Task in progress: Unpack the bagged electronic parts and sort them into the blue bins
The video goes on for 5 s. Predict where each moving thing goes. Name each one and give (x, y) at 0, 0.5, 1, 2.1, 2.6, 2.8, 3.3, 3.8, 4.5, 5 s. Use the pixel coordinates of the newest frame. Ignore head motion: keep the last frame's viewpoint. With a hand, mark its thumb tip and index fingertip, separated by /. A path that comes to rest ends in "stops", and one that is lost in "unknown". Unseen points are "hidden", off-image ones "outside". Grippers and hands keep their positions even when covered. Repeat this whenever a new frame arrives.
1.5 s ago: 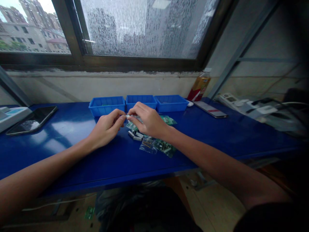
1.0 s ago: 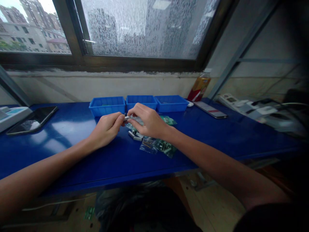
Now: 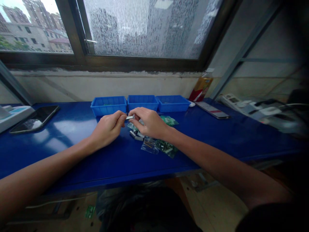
left hand: (126, 116)/(126, 122) (128, 118)/(127, 122) (129, 120)/(128, 115) (127, 118)/(126, 124) (130, 122)/(129, 118) (128, 118)/(127, 123) (128, 120)/(129, 116) (128, 119)/(129, 114) (128, 118)/(128, 114) (129, 119)/(128, 125)
right hand: (130, 121)/(130, 118) (129, 120)/(130, 116) (132, 116)/(134, 120) (130, 123)/(130, 118) (132, 117)/(134, 123) (130, 122)/(131, 117) (131, 118)/(132, 122) (131, 118)/(132, 121) (131, 119)/(131, 119) (132, 116)/(133, 117)

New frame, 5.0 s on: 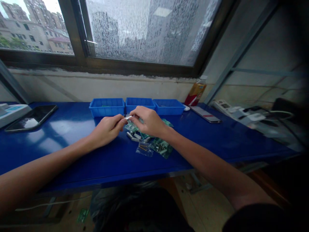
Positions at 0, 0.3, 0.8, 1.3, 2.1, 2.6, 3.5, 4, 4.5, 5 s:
small silver metal part: (128, 117) (150, 104) hidden hidden hidden hidden hidden hidden hidden hidden
small silver metal part: (129, 135) (129, 134) (127, 125) (126, 121) (128, 121) (127, 120) (126, 118) (127, 118) (127, 118) (154, 101)
left hand: (127, 120)/(126, 126) (128, 136)/(133, 136) (126, 124)/(126, 125) (125, 119)/(124, 122) (127, 122)/(126, 120) (125, 119)/(125, 122) (127, 122)/(127, 115) (125, 119)/(125, 120) (125, 119)/(123, 126) (140, 159)/(147, 146)
right hand: (130, 118)/(131, 118) (151, 102)/(152, 104) (139, 111)/(140, 110) (128, 124)/(128, 123) (129, 124)/(129, 123) (127, 123)/(127, 121) (128, 119)/(129, 121) (128, 120)/(128, 120) (129, 121)/(127, 119) (154, 102)/(154, 102)

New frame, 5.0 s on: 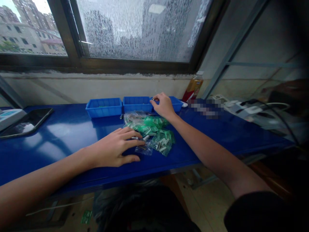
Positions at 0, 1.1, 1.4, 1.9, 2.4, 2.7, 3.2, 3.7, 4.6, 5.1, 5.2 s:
small clear bag of pins: (144, 149) (124, 120) (126, 121) (125, 120) (121, 112) (124, 117) (125, 120) (121, 117) (123, 118) (121, 115) (122, 116)
left hand: (139, 158)/(146, 144) (126, 118)/(123, 119) (127, 120)/(126, 123) (127, 121)/(125, 124) (123, 117)/(119, 116) (126, 121)/(123, 121) (125, 123)/(123, 125) (122, 122)/(120, 125) (124, 123)/(125, 127) (122, 121)/(121, 124) (122, 121)/(121, 125)
right hand: (151, 100)/(152, 100) (125, 117)/(126, 120) (128, 116)/(130, 120) (126, 119)/(127, 122) (126, 116)/(128, 117) (130, 115)/(131, 120) (128, 115)/(127, 118) (124, 117)/(123, 116) (126, 117)/(128, 120) (126, 121)/(127, 124) (126, 121)/(127, 124)

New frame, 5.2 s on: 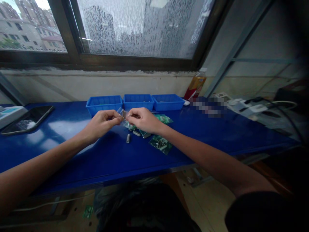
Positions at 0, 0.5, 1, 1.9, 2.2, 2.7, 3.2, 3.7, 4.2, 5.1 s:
small clear bag of pins: (122, 113) (125, 117) (125, 116) (124, 116) (122, 113) (122, 112) (124, 116) (170, 88) (166, 97) hidden
small silver metal part: (128, 138) (128, 138) (128, 138) (128, 138) (128, 138) (128, 138) (128, 138) (128, 135) (129, 130) (126, 118)
left hand: (122, 119)/(122, 122) (125, 122)/(124, 126) (127, 122)/(124, 127) (126, 121)/(124, 125) (119, 107)/(123, 116) (124, 113)/(122, 119) (125, 117)/(124, 120) (133, 138)/(131, 131) (127, 133)/(132, 130) (126, 121)/(120, 103)
right hand: (127, 118)/(128, 122) (128, 115)/(129, 118) (128, 114)/(129, 118) (126, 116)/(128, 117) (130, 113)/(127, 113) (124, 118)/(125, 112) (124, 122)/(126, 122) (171, 91)/(171, 92) (172, 95)/(169, 91) (127, 123)/(126, 122)

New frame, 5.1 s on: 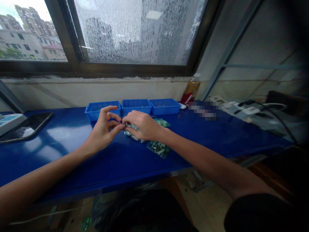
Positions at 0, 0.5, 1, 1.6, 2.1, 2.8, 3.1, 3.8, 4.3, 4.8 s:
left hand: (124, 126)/(118, 109) (125, 124)/(120, 111) (117, 125)/(119, 115) (119, 131)/(121, 116) (125, 130)/(124, 120) (123, 123)/(121, 122) (122, 124)/(122, 120) (123, 125)/(121, 114) (125, 129)/(125, 109) (125, 130)/(132, 116)
right hand: (125, 128)/(124, 127) (125, 128)/(125, 127) (129, 122)/(130, 121) (126, 124)/(127, 123) (126, 120)/(130, 126) (126, 124)/(125, 121) (125, 123)/(125, 121) (124, 129)/(123, 128) (126, 130)/(123, 129) (127, 131)/(124, 130)

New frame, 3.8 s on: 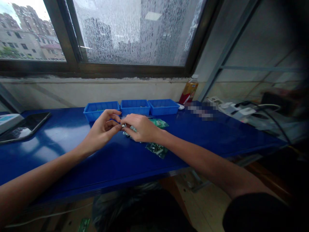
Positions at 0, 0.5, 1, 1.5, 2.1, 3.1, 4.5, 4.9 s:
small silver metal part: (123, 126) (124, 128) (123, 128) (125, 128) (149, 105) hidden hidden hidden
left hand: (122, 125)/(120, 114) (124, 129)/(124, 109) (124, 130)/(131, 116) (126, 130)/(131, 117) (120, 131)/(123, 128) (120, 126)/(119, 116) (122, 126)/(122, 117) (119, 121)/(119, 128)
right hand: (123, 129)/(122, 128) (125, 130)/(122, 129) (126, 131)/(123, 130) (126, 131)/(124, 130) (149, 105)/(150, 106) (123, 130)/(119, 124) (124, 125)/(124, 124) (123, 127)/(123, 122)

